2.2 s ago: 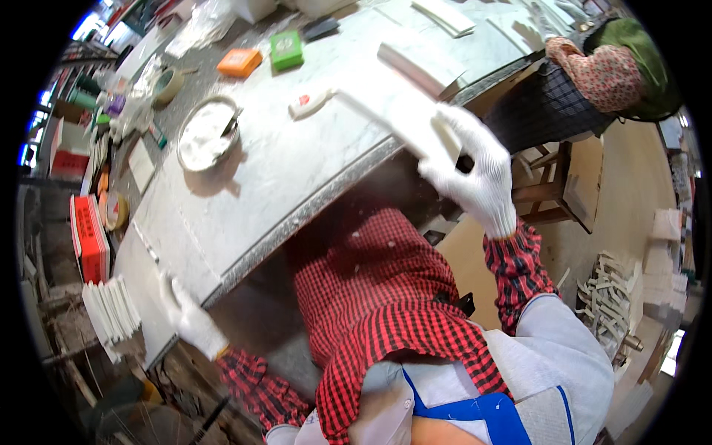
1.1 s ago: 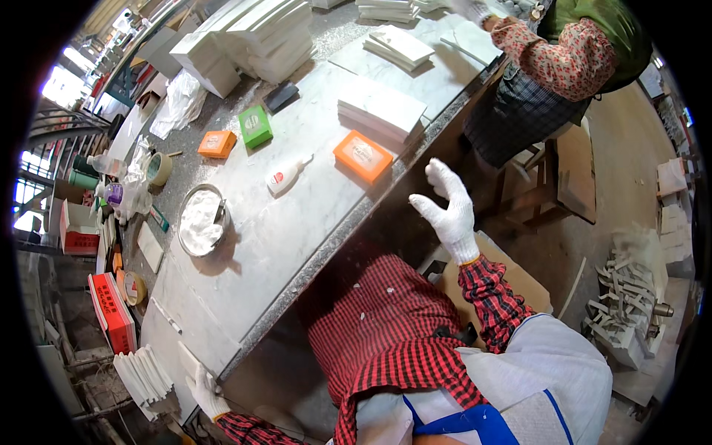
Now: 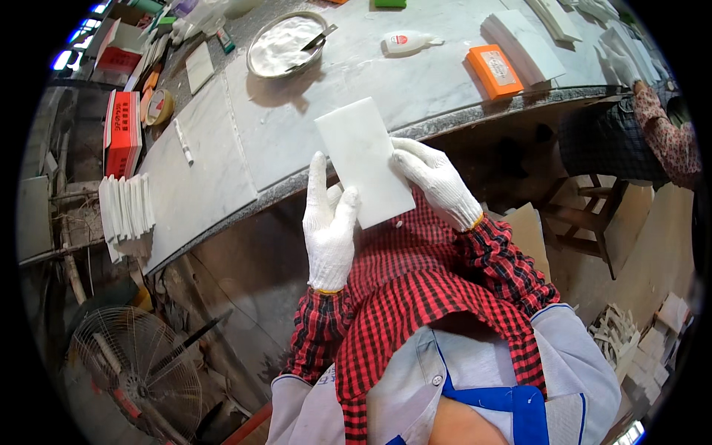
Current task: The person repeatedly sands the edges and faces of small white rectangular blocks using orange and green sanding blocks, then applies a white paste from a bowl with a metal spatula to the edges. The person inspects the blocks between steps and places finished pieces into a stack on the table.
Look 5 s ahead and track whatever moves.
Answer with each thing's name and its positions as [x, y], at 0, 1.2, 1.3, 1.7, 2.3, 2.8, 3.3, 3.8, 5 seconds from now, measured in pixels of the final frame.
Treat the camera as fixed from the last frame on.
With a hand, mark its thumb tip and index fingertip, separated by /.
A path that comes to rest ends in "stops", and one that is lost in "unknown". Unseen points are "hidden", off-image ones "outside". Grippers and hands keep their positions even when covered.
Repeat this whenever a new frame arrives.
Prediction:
white marble tile: [365, 162] [383, 174] [381, 180] [385, 194] [359, 185] [325, 170] [319, 162] [318, 163] [315, 158]
flat metal spatula blade: [298, 67] [298, 67] [298, 67] [298, 67] [298, 67] [298, 67] [298, 67] [311, 48] [341, 83]
left hand: [351, 189]/[319, 160] [372, 198]/[335, 159] [374, 200]/[335, 160] [367, 176]/[327, 134] [342, 166]/[328, 144] [316, 150]/[307, 127] [314, 139]/[291, 103] [318, 142]/[297, 103] [314, 141]/[303, 96]
right hand: [394, 157]/[379, 147] [401, 178]/[390, 160] [403, 180]/[390, 163] [410, 194]/[392, 176] [367, 202]/[363, 184] [380, 130]/[376, 126] [328, 73]/[322, 45] [329, 38]/[331, 38] [360, 64]/[361, 72]

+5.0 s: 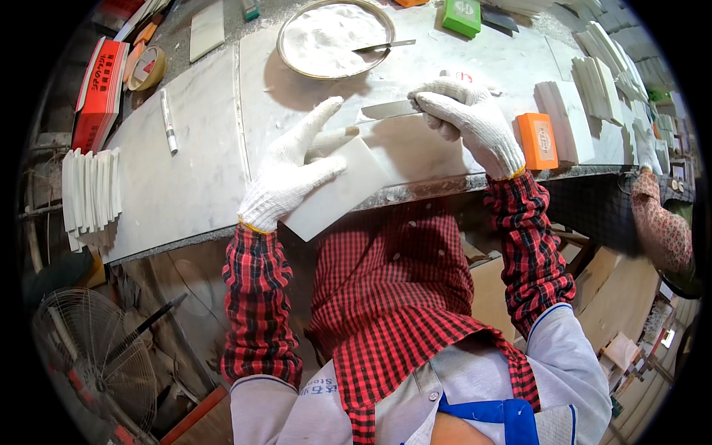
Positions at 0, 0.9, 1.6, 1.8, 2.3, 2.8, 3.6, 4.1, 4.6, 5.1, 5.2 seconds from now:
flat metal spatula blade: [393, 109] [389, 118] [385, 100] [378, 50] [385, 128] [390, 126] [349, 51] [343, 65] stops
small white glue bottle with red label: [465, 79] [465, 79] [465, 79] [465, 79] [465, 79] [465, 79] [465, 79] [465, 79] [471, 79] [475, 100] [479, 113]
right hand: [422, 95]/[413, 100] [416, 106]/[408, 99] [421, 92]/[410, 89] [412, 53]/[407, 46] [417, 117]/[410, 111] [424, 115]/[415, 108] [376, 62]/[366, 49] [484, 103]/[477, 96] [447, 77]/[452, 68] [468, 102]/[467, 100] [469, 118]/[469, 114]

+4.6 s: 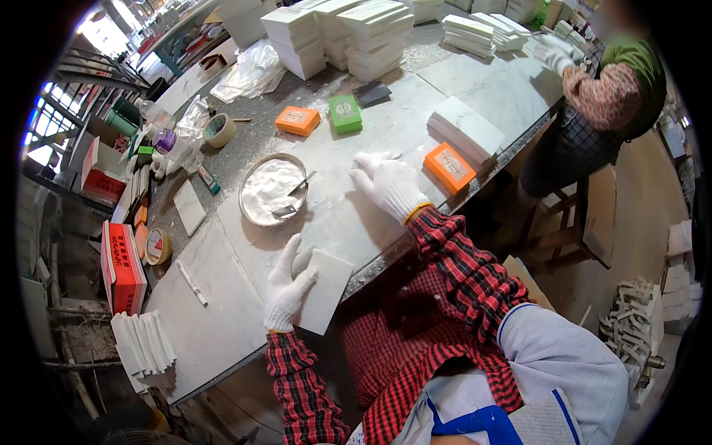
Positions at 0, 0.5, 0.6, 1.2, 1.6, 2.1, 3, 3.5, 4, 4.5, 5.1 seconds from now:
white marble tile: [320, 291] [320, 291] [320, 292] [322, 292] [324, 289] [323, 292] [324, 292] [324, 292] [319, 305] [321, 311] [280, 300]
small white glue bottle with red label: [376, 160] [385, 175] [392, 183] [402, 238] [370, 242] [359, 238] [354, 239] [360, 233] [371, 146] [365, 146] [365, 146]
left hand: [314, 270]/[295, 237] [313, 271]/[295, 238] [312, 272]/[295, 239] [314, 271]/[297, 234] [317, 270]/[304, 235] [318, 269]/[303, 234] [317, 271]/[302, 234] [317, 270]/[303, 234] [316, 283]/[304, 248] [322, 291]/[310, 253] [208, 326]/[212, 290]
right hand: [356, 173]/[359, 162] [377, 182]/[380, 179] [384, 193]/[386, 189] [409, 246]/[396, 223] [372, 236]/[370, 238] [357, 228]/[357, 233] [347, 230]/[350, 229] [358, 224]/[361, 225] [369, 153]/[368, 144] [385, 183]/[390, 157] [315, 276]/[304, 286]

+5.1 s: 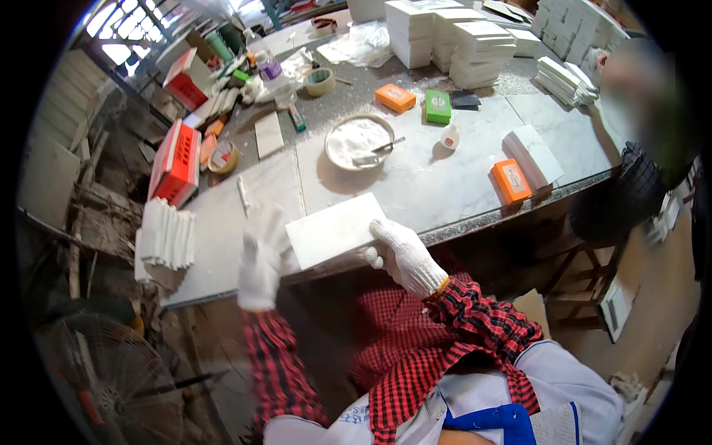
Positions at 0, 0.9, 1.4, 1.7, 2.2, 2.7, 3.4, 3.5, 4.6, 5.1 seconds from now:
white marble tile: [336, 230] [314, 178] [318, 153] [316, 141] [324, 142] [320, 235] [338, 229] [338, 229] [345, 232] [347, 234]
flat metal spatula blade: [366, 160] [378, 153] [381, 139] [383, 152] [377, 132] [414, 207] [395, 189] [393, 193] [374, 218] [374, 223]
left hand: [258, 226]/[271, 203] [277, 167]/[283, 162] [292, 135]/[298, 130] [301, 127]/[296, 116] [311, 130]/[302, 116] [289, 226]/[284, 215] [318, 218]/[302, 196] [318, 218]/[303, 196] [370, 267]/[359, 214] [370, 266]/[360, 216]
right hand: [376, 220]/[361, 228] [392, 153]/[389, 148] [397, 145]/[393, 140] [398, 154]/[394, 150] [383, 140]/[384, 130] [433, 205]/[428, 205] [418, 191]/[415, 186] [416, 193]/[413, 188] [389, 213]/[381, 205] [391, 223]/[386, 216]

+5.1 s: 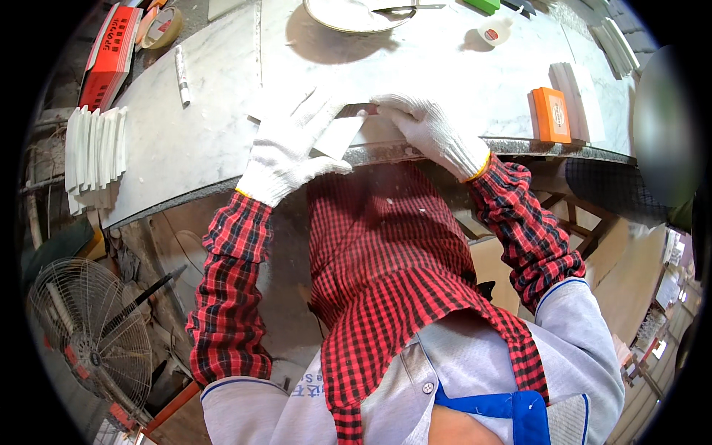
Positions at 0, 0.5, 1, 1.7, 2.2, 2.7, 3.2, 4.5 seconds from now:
white marble tile: [315, 122] [307, 122] [303, 123] [306, 124] [306, 126] [316, 123] [319, 124] [315, 102]
flat metal spatula blade: [358, 110] [437, 108] [421, 122] [368, 103] [367, 132] [403, 112] [396, 109] [346, 150]
left hand: [343, 168]/[338, 97] [368, 176]/[341, 92] [431, 180]/[425, 186] [346, 167]/[334, 103] [344, 166]/[328, 100] [313, 79]/[271, 60] [297, 81]/[270, 55] [269, 77]/[259, 59]
right hand: [383, 113]/[376, 102] [461, 131]/[460, 112] [452, 158]/[453, 133] [388, 102]/[378, 91] [403, 143]/[398, 128] [415, 147]/[400, 146] [397, 139]/[375, 138] [351, 132]/[354, 122]

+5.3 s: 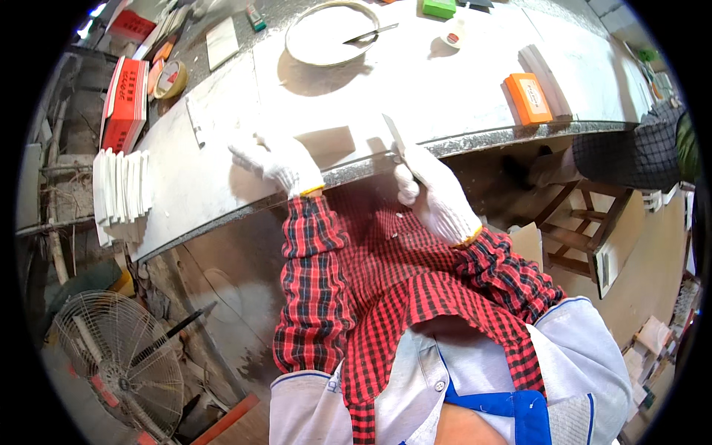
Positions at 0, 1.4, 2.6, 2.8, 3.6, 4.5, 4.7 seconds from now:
white marble tile: [306, 136] [300, 148] [382, 173] [385, 172] [484, 152] [469, 142] [471, 142]
flat metal spatula blade: [394, 135] [323, 130] [352, 43] [344, 46] stops
left hand: [252, 125]/[236, 125] [310, 159]/[316, 142] [408, 174]/[386, 146] [405, 176]/[390, 142] [481, 151]/[500, 106] [468, 132]/[472, 109] [467, 158]/[476, 114]
right hand: [409, 151]/[398, 155] [347, 147]/[328, 133] [383, 48]/[364, 32] [390, 64]/[361, 39] [488, 162]/[455, 159] [519, 139]/[528, 131] [494, 107]/[515, 92]

